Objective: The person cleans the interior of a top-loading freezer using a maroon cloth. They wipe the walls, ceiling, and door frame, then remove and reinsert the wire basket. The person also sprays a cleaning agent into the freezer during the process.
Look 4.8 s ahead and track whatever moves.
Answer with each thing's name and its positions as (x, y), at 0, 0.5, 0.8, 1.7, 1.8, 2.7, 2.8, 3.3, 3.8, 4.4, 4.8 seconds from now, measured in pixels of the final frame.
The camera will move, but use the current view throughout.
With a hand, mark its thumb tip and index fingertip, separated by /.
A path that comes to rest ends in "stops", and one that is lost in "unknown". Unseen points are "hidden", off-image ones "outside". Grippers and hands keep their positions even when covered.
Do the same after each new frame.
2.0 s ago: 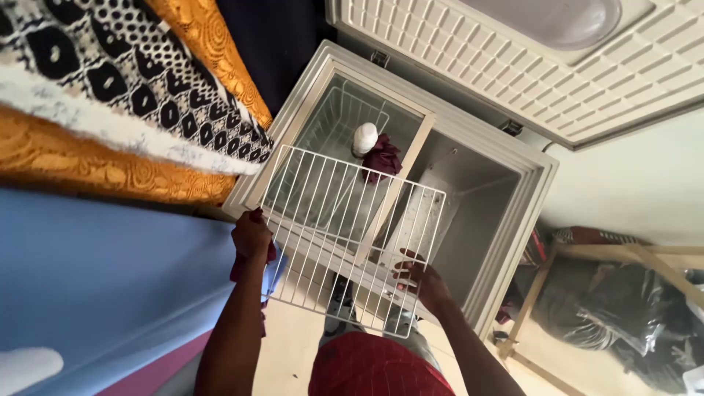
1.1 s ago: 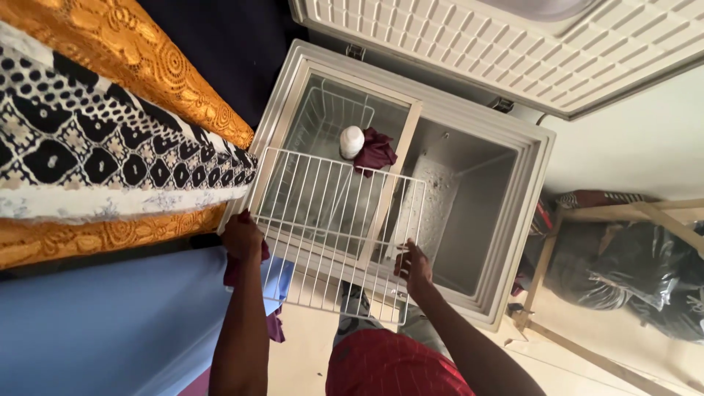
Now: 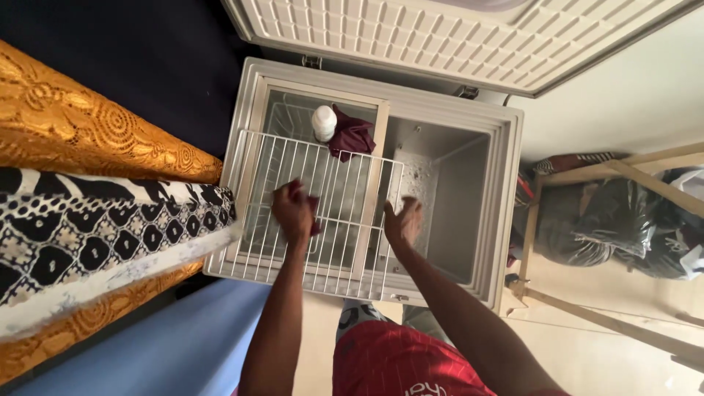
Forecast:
larger maroon cloth: (306, 207) (329, 180) (316, 172) (421, 217) (415, 214) (433, 205) (433, 205) (363, 182) (315, 150) stops
smaller maroon cloth: (352, 135) (352, 135) (352, 135) (352, 135) (352, 135) (352, 135) (352, 135) (352, 135) (352, 135) (351, 111) (414, 143)
white cleaner bottle: (323, 123) (326, 122) (321, 111) (510, 189) (498, 214) (480, 227) (478, 227) (463, 205) (422, 175) (436, 165) (453, 175)
left hand: (298, 186)/(297, 179) (299, 158)/(303, 148) (287, 161)/(292, 152) (421, 200)/(426, 193) (416, 197)/(419, 191) (445, 216)/(444, 201) (442, 220)/(441, 200) (377, 192)/(357, 183) (385, 154)/(382, 139) (361, 120)/(349, 112) (416, 135)/(407, 116)
right hand: (386, 205)/(404, 200) (336, 134)/(350, 108) (311, 125)/(326, 97) (500, 197)/(507, 180) (492, 224)/(502, 202) (487, 244)/(491, 222) (487, 246)/(490, 224) (459, 223)/(463, 191) (413, 185)/(429, 154) (424, 171)/(437, 146) (445, 188)/(463, 159)

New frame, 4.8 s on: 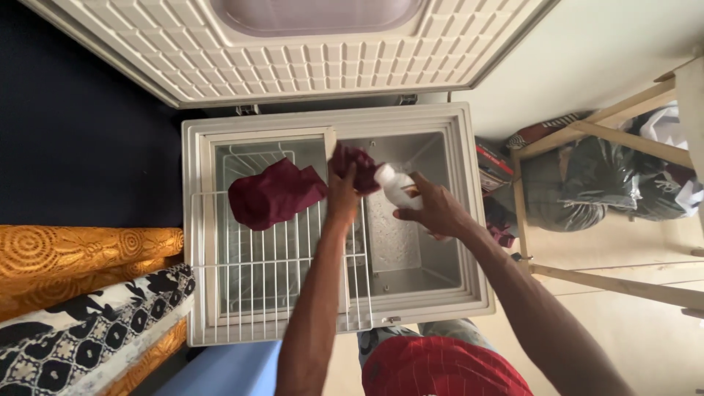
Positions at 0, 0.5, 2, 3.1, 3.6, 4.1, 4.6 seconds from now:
smaller maroon cloth: (359, 168) (404, 190) (383, 214) (404, 196) (418, 188) (391, 181) (406, 166)
white cleaner bottle: (403, 191) (430, 201) (293, 149) (309, 156) stops
left hand: (354, 165)/(340, 147) (413, 189)/(411, 181) (355, 212)/(374, 202) (413, 197)/(406, 189) (417, 183)/(415, 183) (400, 165)/(392, 161) (411, 169)/(404, 157)
right hand: (394, 212)/(404, 176) (445, 227)/(450, 202) (294, 165)/(285, 133) (395, 140)/(392, 131) (402, 130)/(399, 132) (391, 128)/(392, 129) (446, 96)/(427, 102)

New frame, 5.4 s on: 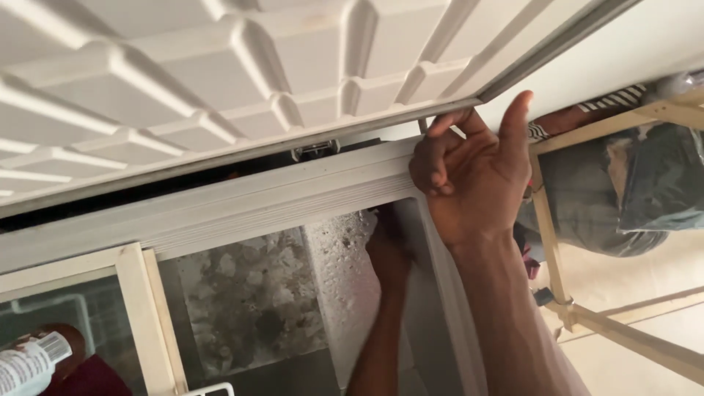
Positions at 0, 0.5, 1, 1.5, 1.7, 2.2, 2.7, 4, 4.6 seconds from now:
smaller maroon cloth: (385, 220) (412, 217) (381, 208) (321, 222) (283, 230) (292, 229) (307, 231) (344, 228) hidden
left hand: (391, 225)/(395, 216) (414, 228)/(416, 210) (377, 198)/(379, 192) (312, 220)/(306, 209) (279, 221)/(280, 210) (298, 225)/(293, 214) (311, 238)/(290, 226) (346, 196)/(348, 192) (364, 201)/(370, 198)
right hand: (539, 104)/(443, 144) (521, 95)/(437, 132) (475, 113)/(413, 151) (448, 119)/(401, 155) (434, 125)/(391, 160) (396, 148)/(368, 182) (396, 151)/(373, 181) (348, 186)/(323, 235) (323, 228)/(344, 232)

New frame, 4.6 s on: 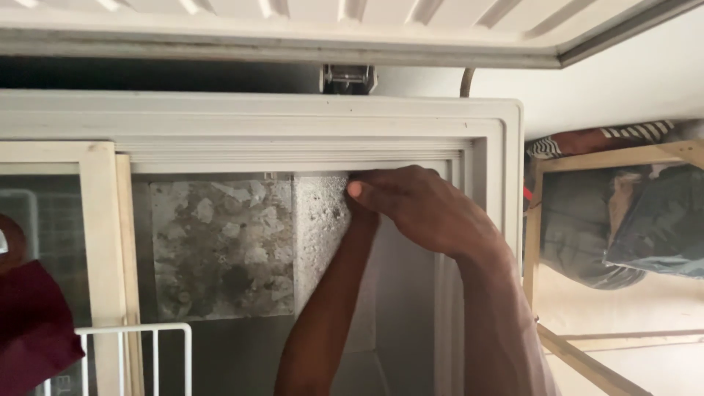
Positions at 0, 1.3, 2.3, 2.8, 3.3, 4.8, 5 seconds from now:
smaller maroon cloth: hidden (352, 217) (288, 245) (315, 211) (343, 222) (417, 315) (420, 347)
left hand: (372, 174)/(378, 172) (363, 219)/(363, 193) (310, 253)/(291, 235) (329, 234)/(315, 209) (347, 248)/(349, 220) (412, 332)/(404, 300) (417, 365)/(413, 333)
right hand: (348, 182)/(363, 194) (330, 206)/(349, 206) (339, 226)/(361, 189) (344, 223)/(365, 186) (344, 219)/(362, 183) (333, 211)/(348, 175) (336, 210)/(348, 181)

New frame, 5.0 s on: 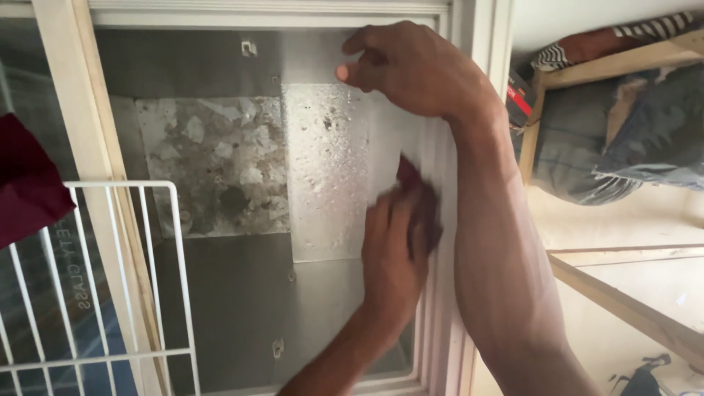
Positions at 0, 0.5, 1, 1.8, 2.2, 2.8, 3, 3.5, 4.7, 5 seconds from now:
smaller maroon cloth: (421, 207) (417, 353) outside (547, 381) outside outside outside outside outside outside
left hand: (418, 224)/(416, 193) outside/(442, 374) outside/(678, 378) outside unknown
right hand: (346, 71)/(357, 50) (398, 122)/(398, 95) outside outside/(538, 376) outside outside outside outside outside outside

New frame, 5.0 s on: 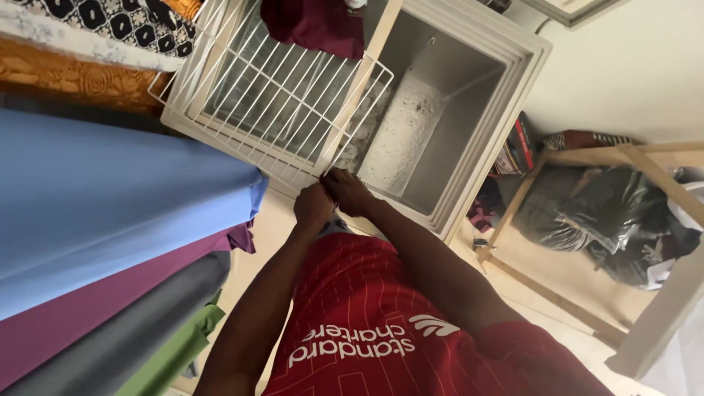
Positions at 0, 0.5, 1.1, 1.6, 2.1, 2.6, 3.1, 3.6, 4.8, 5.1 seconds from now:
smaller maroon cloth: (333, 181) (361, 207) (337, 188) (340, 178) (353, 187) (389, 201) (348, 185) (391, 191) (545, 217) (465, 207)
left hand: (332, 197)/(325, 199) (323, 186)/(321, 185) (317, 171)/(320, 169) (329, 175)/(333, 175) (322, 160)/(327, 160) (327, 161)/(332, 161) (333, 147)/(339, 146) (343, 144)/(348, 143) (450, 175)/(449, 173) (453, 190)/(451, 189)
right hand: (337, 198)/(321, 180) (362, 202)/(354, 192) (337, 175)/(339, 166) (340, 177)/(340, 171) (353, 192)/(358, 182) (386, 201)/(378, 194) (340, 182)/(345, 178) (393, 188)/(390, 186) (542, 212)/(547, 199) (463, 218)/(459, 211)

